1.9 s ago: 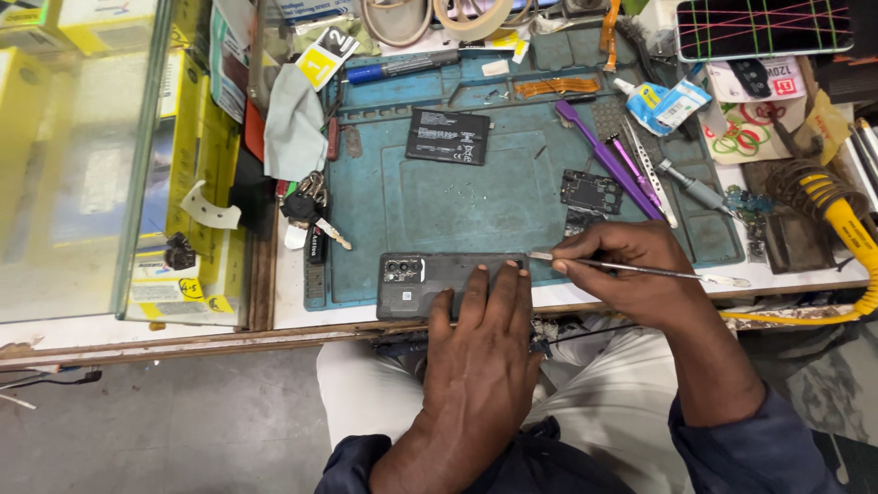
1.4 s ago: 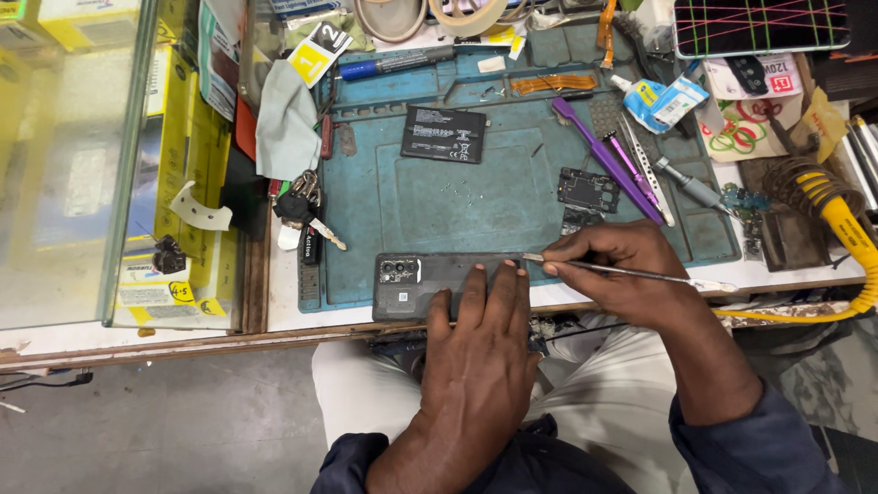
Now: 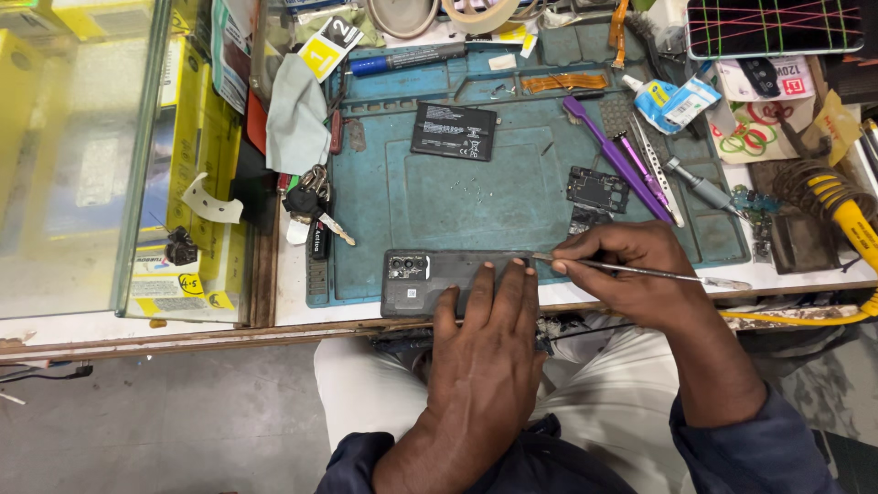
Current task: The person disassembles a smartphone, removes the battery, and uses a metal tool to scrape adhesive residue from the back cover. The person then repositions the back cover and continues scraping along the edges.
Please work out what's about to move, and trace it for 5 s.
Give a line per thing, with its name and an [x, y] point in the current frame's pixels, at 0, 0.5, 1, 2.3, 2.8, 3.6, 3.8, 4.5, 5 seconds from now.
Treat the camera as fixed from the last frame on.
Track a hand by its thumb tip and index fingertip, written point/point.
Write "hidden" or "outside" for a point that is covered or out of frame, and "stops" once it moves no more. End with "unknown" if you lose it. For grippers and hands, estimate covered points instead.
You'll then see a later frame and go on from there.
left hand: [543, 357]/[524, 270] [540, 356]/[523, 270] [542, 358]/[524, 269] [542, 356]/[523, 268] [542, 356]/[525, 269] [543, 356]/[524, 268] [542, 356]/[523, 268] [539, 362]/[526, 274] [523, 357]/[523, 287]
right hand: [561, 270]/[562, 262] [560, 268]/[563, 260] [560, 264]/[564, 258] [559, 263]/[563, 253] [557, 267]/[560, 260] [560, 268]/[560, 259] [564, 265]/[567, 257] [575, 259]/[578, 252] [573, 279]/[569, 265]

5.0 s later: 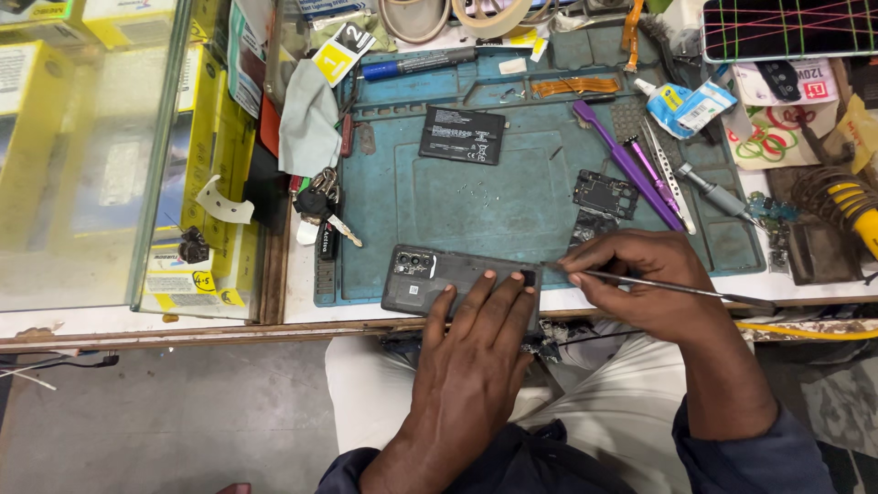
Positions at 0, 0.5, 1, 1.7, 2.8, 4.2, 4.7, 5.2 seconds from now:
dark grey phone back cover: [461, 285] [459, 284] [458, 286] [458, 286] [457, 295] [448, 301] [441, 302] [438, 292]
double-ended metal scraper: [658, 285] [646, 278] [651, 277] [642, 302] hidden [623, 170] stops
perforated silver tweezers: [668, 176] [668, 176] [668, 176] [668, 176] [668, 176] [696, 184] [718, 119] [601, 265]
left hand: [527, 359]/[527, 289] [530, 358]/[526, 283] [533, 358]/[524, 284] [535, 363]/[524, 286] [534, 366]/[526, 288] [483, 348]/[510, 314] [474, 349]/[498, 310] [483, 345]/[494, 303]
right hand: [579, 282]/[575, 267] [566, 282]/[566, 273] [567, 280]/[570, 269] [562, 287]/[569, 273] [654, 246]/[625, 272] [667, 127]/[689, 130] [690, 125]/[696, 96] [593, 285]/[568, 270]

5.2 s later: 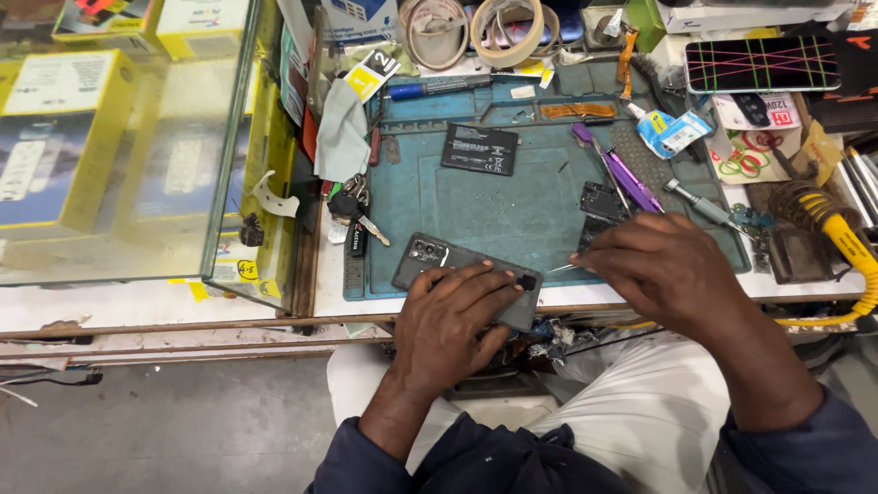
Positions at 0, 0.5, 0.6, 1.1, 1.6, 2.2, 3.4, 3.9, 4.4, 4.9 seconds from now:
perforated silver tweezers: [610, 258] [597, 256] [597, 256] [600, 254] [597, 258] [595, 265] [598, 257] [595, 258] [593, 281] [581, 326]
left hand: [505, 330]/[517, 290] [504, 325]/[517, 288] [504, 325]/[517, 288] [504, 324]/[516, 288] [505, 324]/[517, 288] [505, 325]/[516, 289] [506, 327]/[515, 290] [505, 326]/[514, 296] [470, 334]/[458, 310] [474, 341]/[494, 339]
right hand: [603, 276]/[582, 262] [593, 273]/[571, 262] [591, 273]/[569, 262] [585, 273]/[575, 257] [586, 278]/[572, 264] [578, 285]/[565, 268] [581, 273]/[572, 257] [577, 274]/[567, 262] [571, 300]/[564, 290] [558, 339]/[551, 327]

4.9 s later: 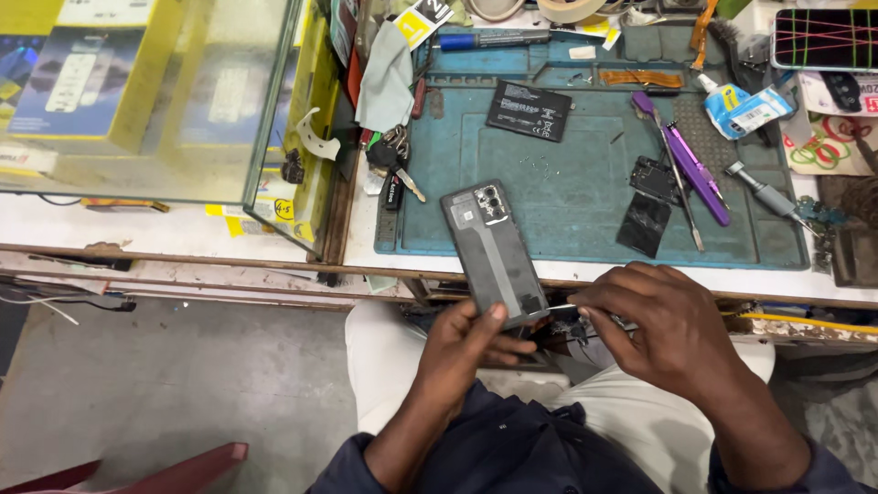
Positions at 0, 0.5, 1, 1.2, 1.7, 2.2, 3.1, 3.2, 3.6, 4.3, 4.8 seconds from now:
perforated silver tweezers: [613, 301] [603, 310] [598, 314] [597, 311] [595, 320] [596, 316] [596, 317] [596, 317] [596, 319] [599, 326] [608, 328]
right hand: [587, 311]/[582, 299] [574, 320]/[572, 310] [580, 335]/[569, 314] [576, 331]/[564, 310] [576, 337]/[561, 311] [576, 334]/[562, 315] [575, 334]/[556, 313] [568, 337]/[557, 316] [567, 338]/[558, 318] [564, 340]/[565, 322] [590, 327]/[586, 321]

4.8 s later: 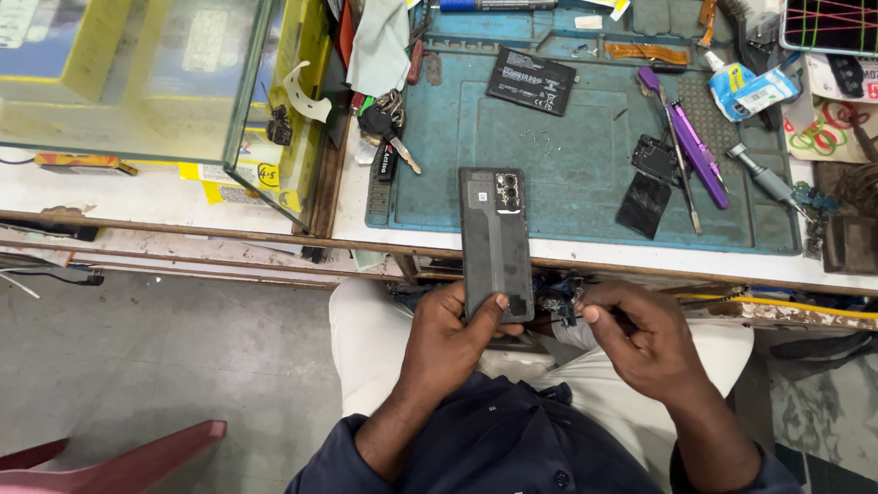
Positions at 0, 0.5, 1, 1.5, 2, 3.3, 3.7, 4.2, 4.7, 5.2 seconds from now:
dark grey phone back cover: [495, 246] [496, 246] [490, 220] [512, 215] [491, 199] stops
perforated silver tweezers: [606, 313] [589, 319] [623, 313] [718, 281] [658, 238] [639, 227] [633, 227] stops
left hand: [502, 297]/[515, 300] [504, 297]/[514, 301] [518, 266]/[521, 264] [529, 253]/[547, 275] [541, 270]/[518, 249] [564, 273]/[548, 200] stops
right hand: [588, 312]/[584, 306] [572, 328]/[569, 318] [615, 297]/[623, 248] [668, 252]/[647, 222] [608, 222]/[608, 193] [592, 220]/[600, 211] stops

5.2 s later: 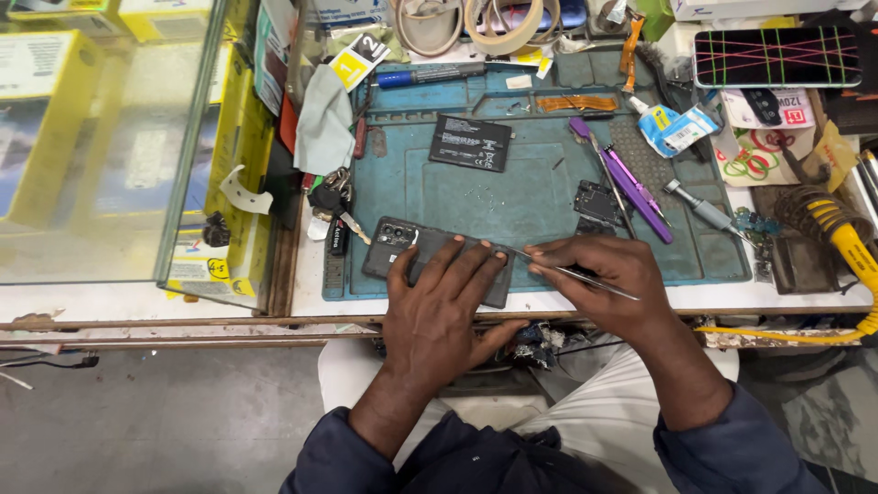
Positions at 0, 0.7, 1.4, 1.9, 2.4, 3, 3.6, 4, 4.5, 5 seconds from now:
perforated silver tweezers: [576, 274] [563, 287] [563, 287] [571, 282] [571, 284] [564, 285] [564, 288] [573, 285] [569, 284] [562, 292]

